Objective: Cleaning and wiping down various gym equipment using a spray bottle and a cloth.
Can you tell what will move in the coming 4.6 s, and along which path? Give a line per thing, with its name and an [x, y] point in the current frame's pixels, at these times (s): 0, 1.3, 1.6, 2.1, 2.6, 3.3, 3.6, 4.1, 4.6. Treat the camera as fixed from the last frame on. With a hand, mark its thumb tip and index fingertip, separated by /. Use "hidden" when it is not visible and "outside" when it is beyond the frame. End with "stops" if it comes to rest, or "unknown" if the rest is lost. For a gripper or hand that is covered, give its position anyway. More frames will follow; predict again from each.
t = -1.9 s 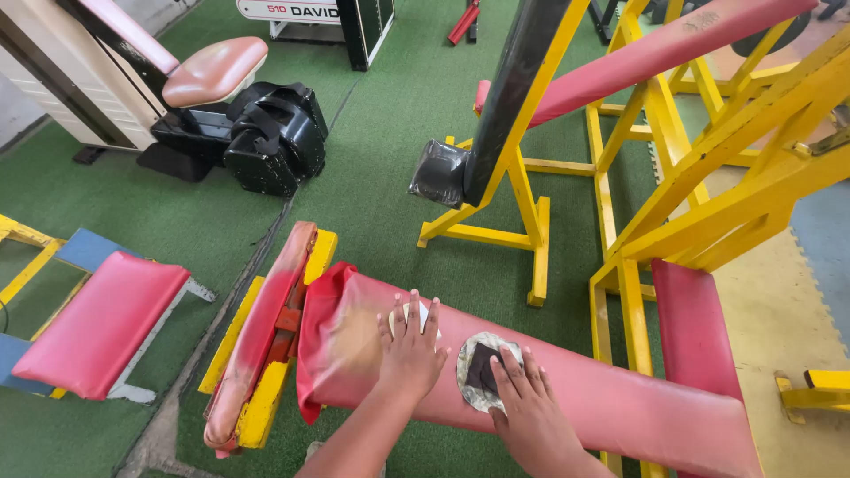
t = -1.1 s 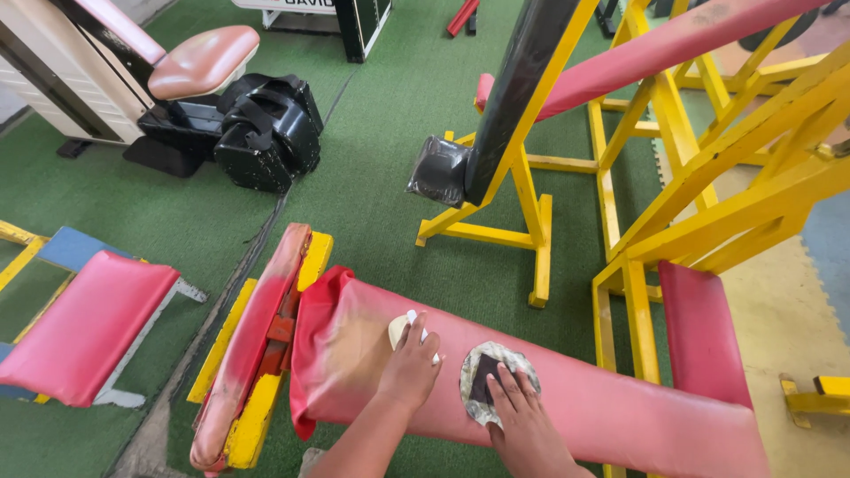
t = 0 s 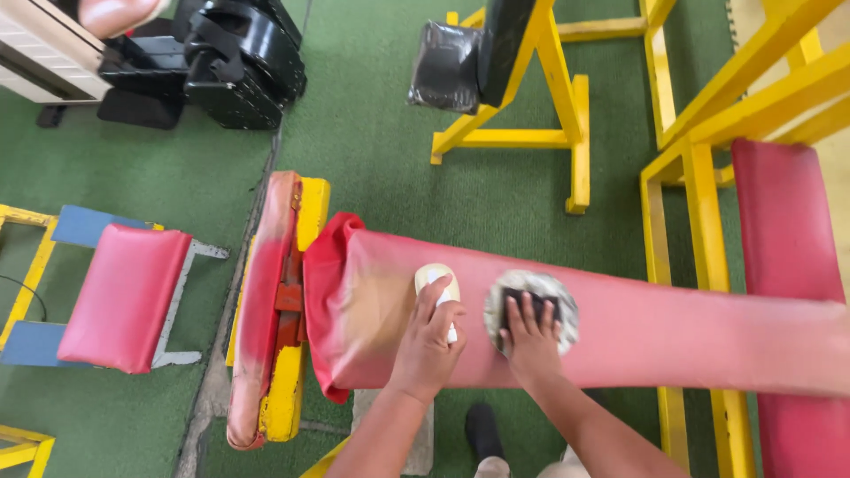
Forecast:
spray bottle with white trigger: [437, 295] [419, 355] [419, 399] [436, 404] [504, 453] [465, 444] [415, 436] [483, 424] [501, 452]
round grey-white cleaning cloth with black patch: [531, 313] [554, 319] [552, 321] [511, 326] [511, 344] stops
left hand: [457, 328]/[458, 312] [416, 366]/[400, 318] [415, 394]/[423, 364] [443, 381]/[440, 366] [503, 410]/[497, 370] [348, 349]/[355, 351] [268, 384]/[255, 382] [348, 381]/[321, 376] [480, 474]/[449, 406]
right hand: [502, 331]/[512, 299] [537, 343]/[545, 310] [534, 346]/[542, 311] [494, 359]/[499, 320] [499, 460]/[494, 423] [452, 447]/[429, 403] [395, 439]/[378, 400] [447, 395]/[451, 368] [478, 423]/[485, 384]

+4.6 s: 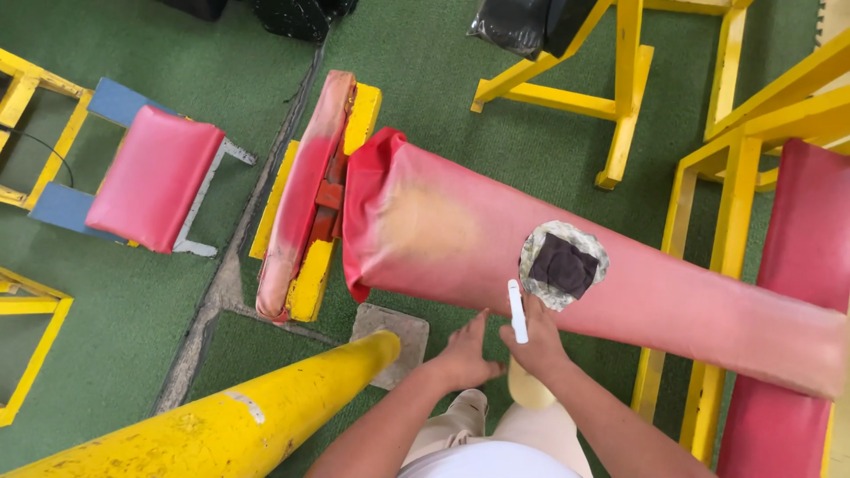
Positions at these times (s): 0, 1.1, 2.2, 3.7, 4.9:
spray bottle with white trigger: [526, 356] [451, 287] [382, 195] [365, 201] [358, 195]
round grey-white cleaning cloth with black patch: [563, 264] [575, 265] [472, 170] [385, 145] [413, 231]
left hand: [502, 370]/[482, 308] [456, 261]/[459, 251] [393, 202]/[383, 184] [377, 208]/[358, 177] [372, 205]/[349, 167]
right hand: [508, 328]/[522, 295] [535, 292]/[545, 268] [447, 175]/[471, 147] [368, 152]/[371, 123] [412, 259]/[398, 232]

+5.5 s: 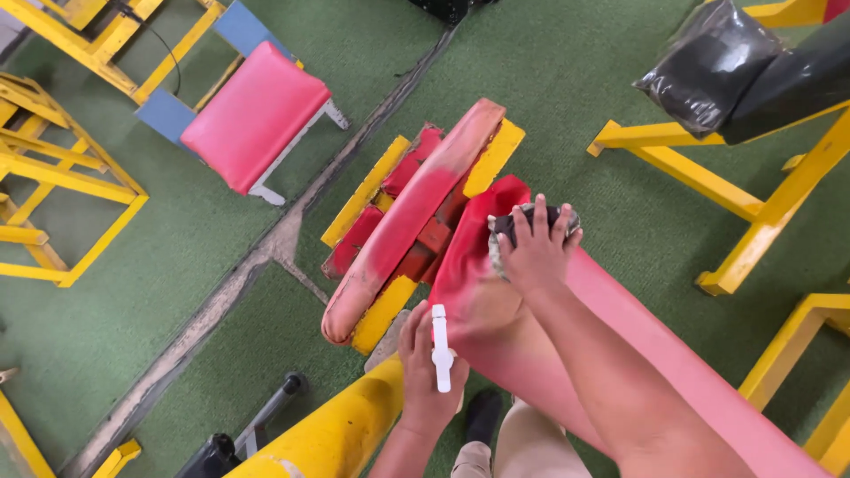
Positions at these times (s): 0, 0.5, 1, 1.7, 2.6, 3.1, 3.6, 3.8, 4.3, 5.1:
spray bottle with white trigger: [442, 349] [430, 332] [472, 346] [604, 371] [699, 326] [709, 334] [711, 329] [711, 330] [683, 322] [630, 336]
round grey-white cleaning cloth with black patch: [531, 235] [473, 298] [619, 264] [734, 422] [830, 441] [685, 298] [819, 407] [752, 358] [792, 383] [651, 390]
left hand: [461, 353]/[436, 309] [442, 338]/[417, 296] [477, 363]/[465, 311] [614, 381]/[626, 337] [702, 340]/[718, 295] [704, 344]/[738, 316] [703, 340]/[743, 310] [702, 338]/[741, 310] [691, 331]/[693, 285] [642, 341]/[632, 298]
right hand: [503, 239]/[518, 209] [473, 336]/[457, 302] [593, 268]/[620, 250] [699, 427]/[730, 410] [805, 435]/[842, 429] [679, 290]/[671, 286] [810, 389]/[819, 402] [743, 334]/[741, 347] [763, 383]/[780, 371] [629, 407]/[638, 378]

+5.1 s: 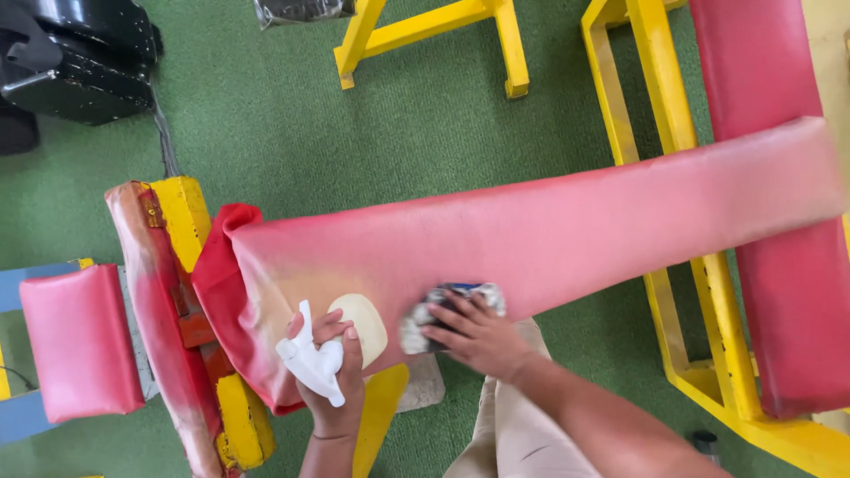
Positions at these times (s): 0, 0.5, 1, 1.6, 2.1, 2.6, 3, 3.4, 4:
spray bottle with white trigger: [333, 345] [328, 369] [239, 415] [235, 457] outside [201, 451] [250, 417] [307, 400] [388, 403]
round grey-white cleaning cloth with black patch: [452, 315] [553, 281] [356, 342] [421, 356] [270, 350] [187, 258] [479, 183] [365, 276] [607, 273]
left hand: [352, 334]/[305, 314] [349, 359]/[297, 338] [255, 391]/[183, 395] [255, 431]/[193, 442] [229, 466]/outside [233, 427]/[171, 432] [280, 398]/[223, 389] [337, 392]/[288, 372] [414, 403]/[376, 353]
right hand: [450, 344]/[429, 321] [533, 298]/[544, 268] [368, 378]/[334, 385] [441, 378]/[422, 383] [296, 379]/[251, 373] [197, 286]/[169, 249] [464, 186]/[480, 158] [362, 300]/[360, 263] [614, 268]/[608, 263]

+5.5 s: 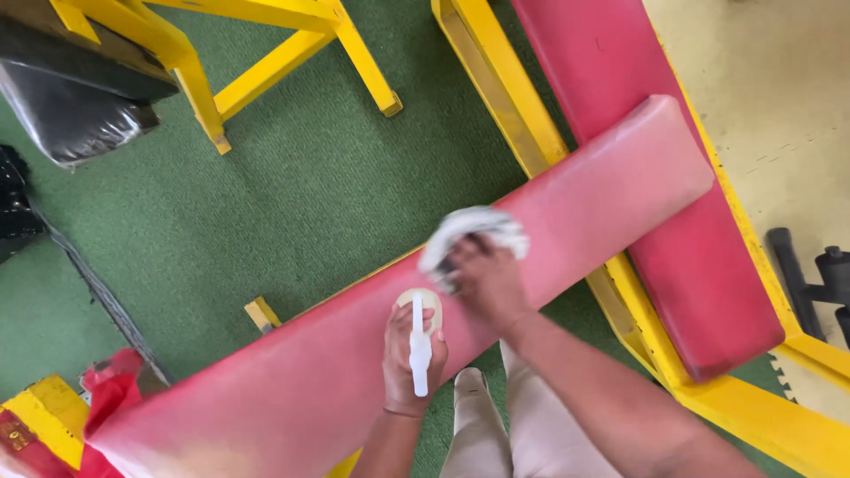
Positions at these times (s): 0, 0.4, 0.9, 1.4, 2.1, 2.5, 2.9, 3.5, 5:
spray bottle with white trigger: [420, 335] [416, 329] [413, 335] [416, 331] [414, 332] [414, 344] [420, 346] [481, 317] [559, 237]
round grey-white cleaning cloth with black patch: [471, 247] [545, 185] [459, 253] [615, 197] [514, 308] [556, 300] [459, 400] [531, 304] [686, 168]
left hand: [436, 335]/[427, 320] [435, 329]/[423, 319] [431, 333]/[417, 313] [435, 328]/[412, 302] [436, 336]/[422, 322] [434, 348]/[421, 337] [441, 350]/[429, 334] [506, 327]/[482, 304] [572, 242]/[564, 225]
right hand: [460, 277]/[451, 253] [531, 194]/[531, 175] [455, 284]/[445, 259] [590, 219]/[601, 193] [504, 340]/[505, 309] [547, 300]/[580, 289] [467, 383]/[468, 372] [504, 337]/[514, 302] [661, 163]/[678, 147]

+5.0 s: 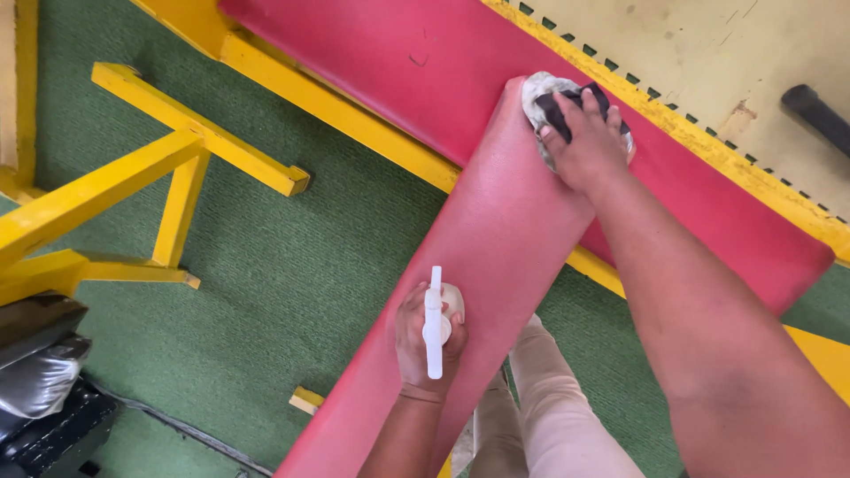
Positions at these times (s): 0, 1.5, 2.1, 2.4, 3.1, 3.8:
spray bottle with white trigger: [440, 319] [423, 304] [442, 311] [478, 333] [478, 328] [480, 326]
round grey-white cleaning cloth with black patch: [574, 122] [565, 228] [577, 241] [606, 250] [550, 265] [563, 158]
long faded pink bench pad: [425, 352] [425, 352] [442, 330] [450, 342] [447, 348] [447, 348]
left hand: [459, 313]/[439, 302] [444, 300]/[425, 272] [458, 311]/[446, 292] [493, 329]/[477, 302] stops
right hand: [539, 135]/[554, 98] [561, 221]/[543, 220] [575, 232]/[560, 224] [590, 245]/[605, 230] [548, 281]/[617, 216] [541, 165]/[566, 120]

